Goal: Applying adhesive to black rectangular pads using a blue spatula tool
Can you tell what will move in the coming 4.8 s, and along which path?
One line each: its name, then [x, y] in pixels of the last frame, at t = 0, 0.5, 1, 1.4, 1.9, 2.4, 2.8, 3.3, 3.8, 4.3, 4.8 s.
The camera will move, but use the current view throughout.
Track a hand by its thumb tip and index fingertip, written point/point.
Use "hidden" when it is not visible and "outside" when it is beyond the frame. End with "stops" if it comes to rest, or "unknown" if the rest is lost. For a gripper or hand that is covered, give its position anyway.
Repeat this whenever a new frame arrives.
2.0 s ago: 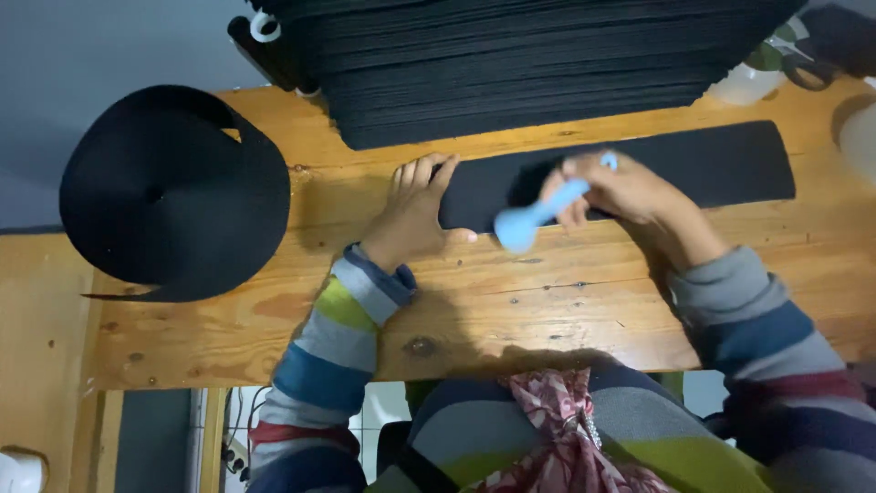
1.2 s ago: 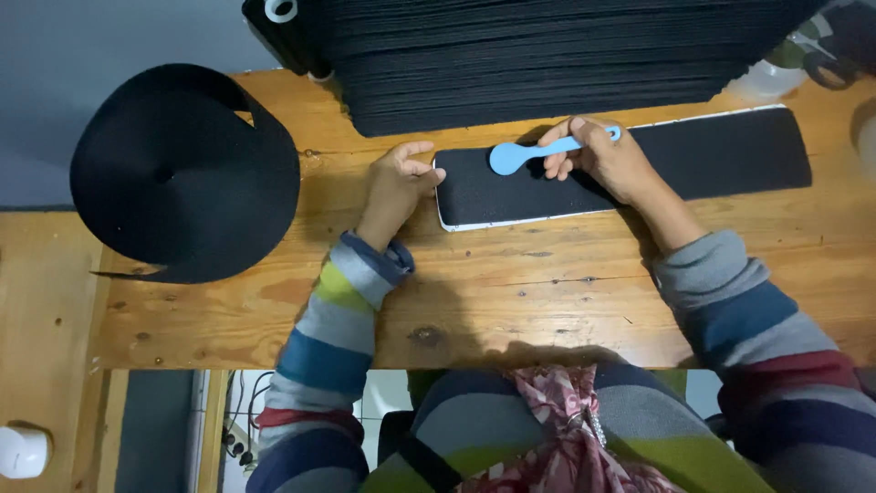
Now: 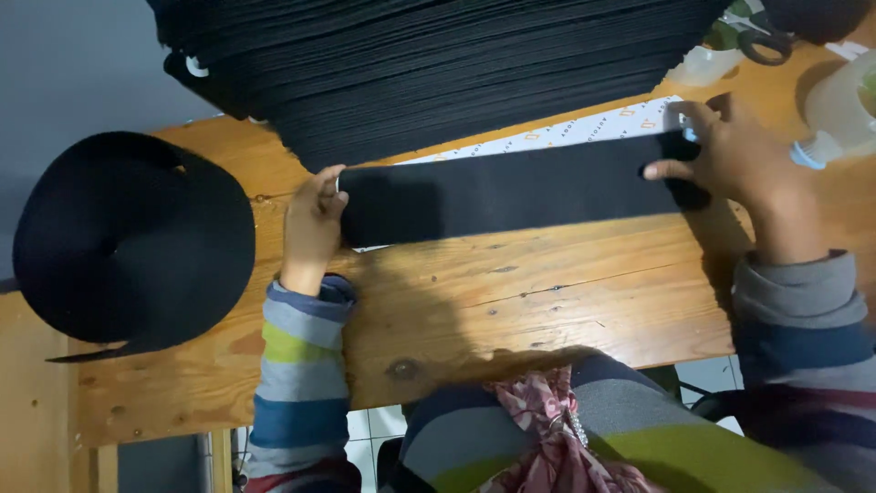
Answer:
light blue plastic spoon spatula: [805, 156] [802, 158] [794, 109] [763, 116] [772, 110] [772, 105] [748, 111] [706, 123] [694, 125] [682, 136] [678, 139]
black rectangular pad with white backing: [523, 190] [517, 177] [534, 166] [519, 167] [522, 170] [521, 174] [511, 181] [503, 197] [501, 198] [496, 206] [485, 214]
left hand: [339, 195]/[341, 169] [346, 199]/[344, 171] [319, 197]/[310, 184] [318, 199]/[312, 194] [319, 208]/[316, 194] [321, 209]/[319, 201] [320, 211]/[320, 210] [326, 222]/[315, 231] [326, 234]/[329, 193] [479, 230]/[453, 172] [540, 242]/[532, 181]
right hand: [649, 171]/[684, 104] [655, 157]/[691, 106] [716, 120]/[752, 125] [700, 129]/[732, 138] [711, 109]/[732, 131] [703, 113]/[728, 124] [687, 126]/[708, 141] [660, 146]/[695, 147] [655, 140]/[693, 147] [645, 151]/[681, 154] [643, 164]/[671, 149]

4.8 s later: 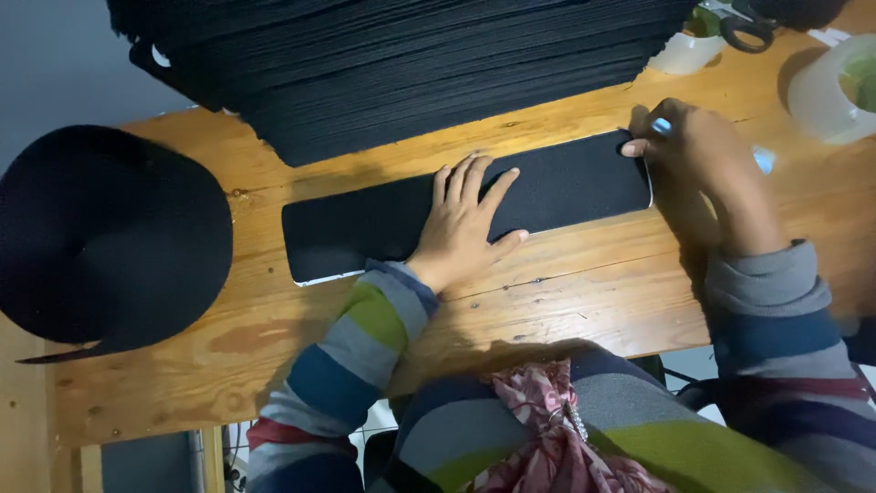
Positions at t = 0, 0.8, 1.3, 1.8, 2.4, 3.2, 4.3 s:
light blue plastic spoon spatula: [662, 127] [711, 99] [635, 121] [621, 140] [625, 145] [647, 163] [650, 140]
black rectangular pad with white backing: [468, 205] [466, 207] [468, 206] [467, 207] [439, 225] [430, 228] [431, 229]
left hand: [523, 233]/[514, 171] [526, 233]/[513, 173] [526, 229]/[521, 171] [528, 229]/[522, 171] [501, 251]/[490, 187] [546, 237]/[536, 172] [547, 237]/[538, 173]
right hand: [628, 154]/[655, 138] [672, 103]/[666, 112] [665, 74]/[631, 127] [638, 108]/[616, 137] [640, 114]/[617, 138] [661, 131]/[653, 152] [678, 104]/[654, 131]

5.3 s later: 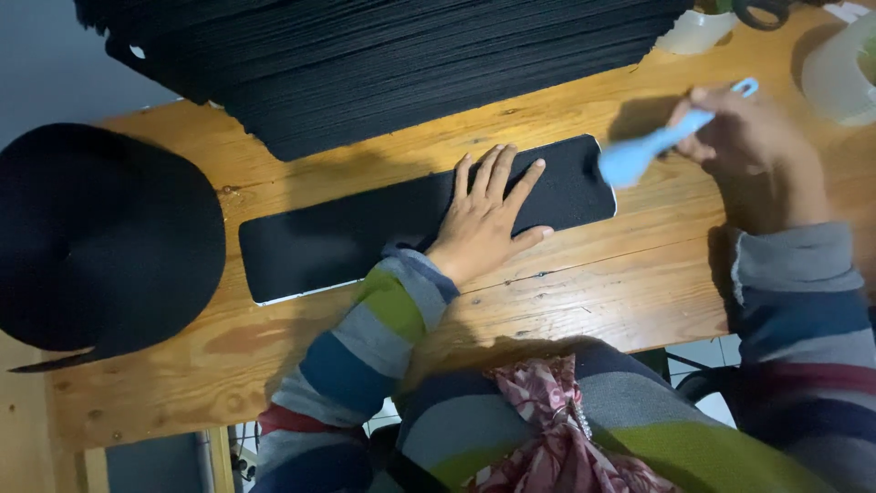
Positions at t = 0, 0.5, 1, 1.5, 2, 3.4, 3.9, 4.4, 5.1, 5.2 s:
light blue plastic spoon spatula: [668, 137] [665, 159] [661, 175] [636, 165] [645, 159] [663, 134] [707, 133] [678, 163] [661, 181] [659, 176]
right hand: [694, 95]/[677, 126] [680, 120]/[667, 150] [668, 137]/[659, 166] [656, 128]/[640, 156] [668, 119]/[648, 160] [693, 101]/[670, 124] [735, 52]/[716, 118] [672, 121]/[669, 162] [647, 138]/[653, 183] [673, 128]/[656, 178]

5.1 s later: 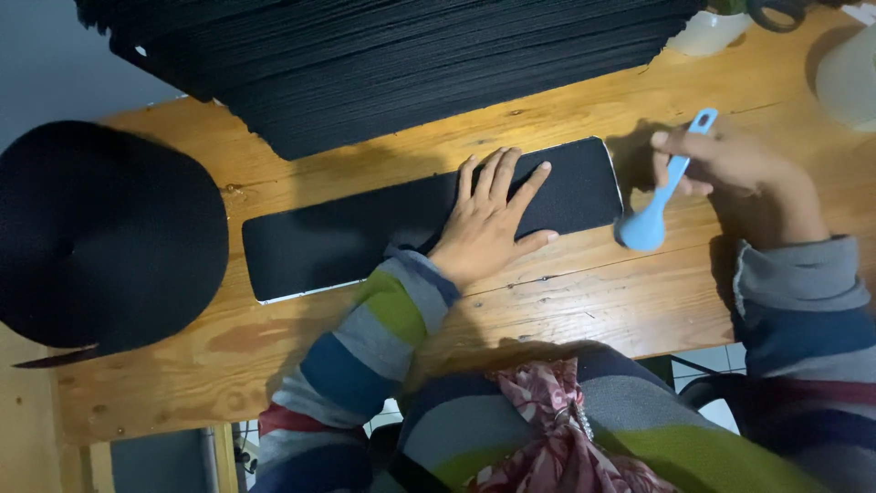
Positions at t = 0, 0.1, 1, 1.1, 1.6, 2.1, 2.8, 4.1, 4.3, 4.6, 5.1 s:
light blue plastic spoon spatula: [668, 185] [665, 180] [653, 108] [641, 119] [651, 134] [660, 206] [667, 204] [643, 176] [649, 140] [632, 126] [652, 115]
black rectangular pad with white backing: [433, 220] [434, 222] [433, 220] [433, 221] [432, 221] [437, 219] [456, 209] [455, 209] [456, 209] [456, 210] [478, 198]
left hand: [555, 234]/[546, 163] [554, 235]/[546, 165] [554, 233]/[545, 164] [554, 234]/[547, 166] [554, 235]/[546, 165] [560, 231]/[550, 163] [581, 220]/[564, 146] [583, 225]/[559, 128] [584, 230]/[561, 130] [585, 228]/[563, 128] [545, 230]/[526, 142]
right hand: [654, 141]/[659, 186] [681, 131]/[662, 182] [690, 85]/[656, 103] [673, 95]/[636, 113] [690, 102]/[653, 129] [667, 170]/[653, 207] [676, 163]/[658, 200] [666, 138]/[640, 173] [690, 103]/[654, 133] [662, 95]/[626, 123] [692, 84]/[656, 107]

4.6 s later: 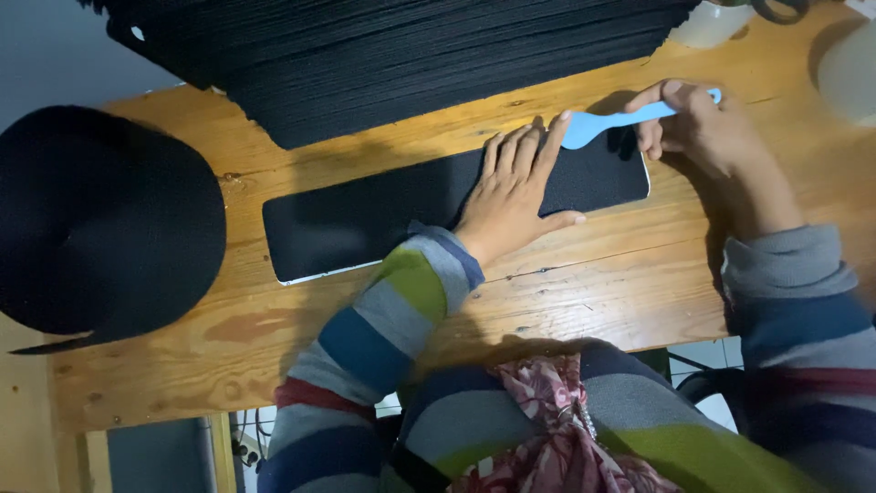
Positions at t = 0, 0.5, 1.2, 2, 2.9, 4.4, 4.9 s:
light blue plastic spoon spatula: [634, 118] [653, 107] [657, 92] [640, 95] [643, 147] [633, 174] [610, 163]
black rectangular pad with white backing: [456, 200] [477, 188] [475, 182] [477, 183] [489, 180] [502, 174] [502, 174]
left hand: [585, 220]/[565, 118] [545, 221]/[526, 131] [513, 216]/[499, 145] [516, 215]/[499, 146] [531, 215]/[516, 145] [547, 210]/[529, 136] [549, 213]/[527, 124]
right hand: [664, 86]/[628, 114] [694, 75]/[658, 98] [706, 62]/[670, 87] [681, 64]/[641, 89] [673, 106]/[648, 140] [650, 132]/[625, 168] [636, 120]/[611, 160]

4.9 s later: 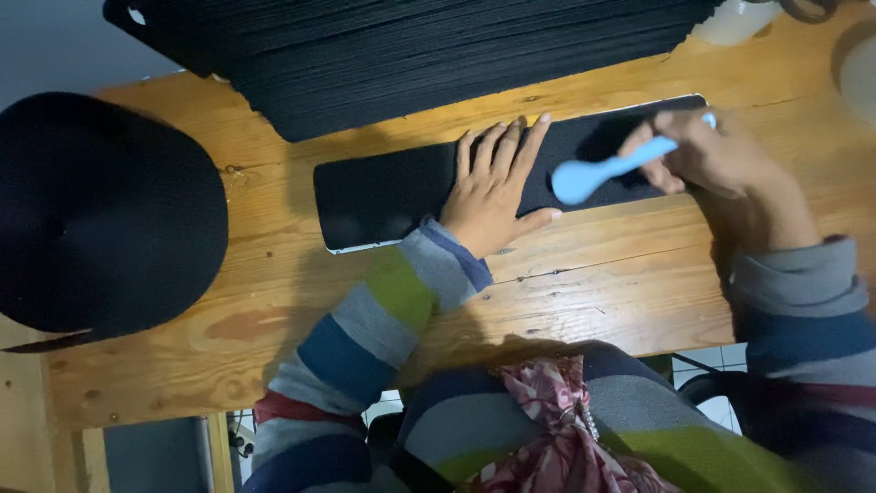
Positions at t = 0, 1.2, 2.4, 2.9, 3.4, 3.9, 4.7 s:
light blue plastic spoon spatula: [627, 163] [627, 115] [602, 129] [605, 213] [589, 180] [587, 132] [605, 188]
black rectangular pad with white backing: [515, 173] [527, 175] [530, 174] [531, 172] [533, 173] [544, 172] [570, 171]
left hand: [561, 213]/[544, 121] [470, 233]/[442, 143] [469, 231]/[441, 144] [471, 232]/[442, 144] [473, 233]/[442, 143] [483, 231]/[451, 142] [512, 231]/[472, 146]
right hand: [656, 119]/[627, 160] [666, 85]/[626, 109] [641, 93]/[601, 126] [611, 172]/[598, 207] [612, 138]/[588, 172] [619, 99]/[586, 127] [622, 146]/[603, 182]

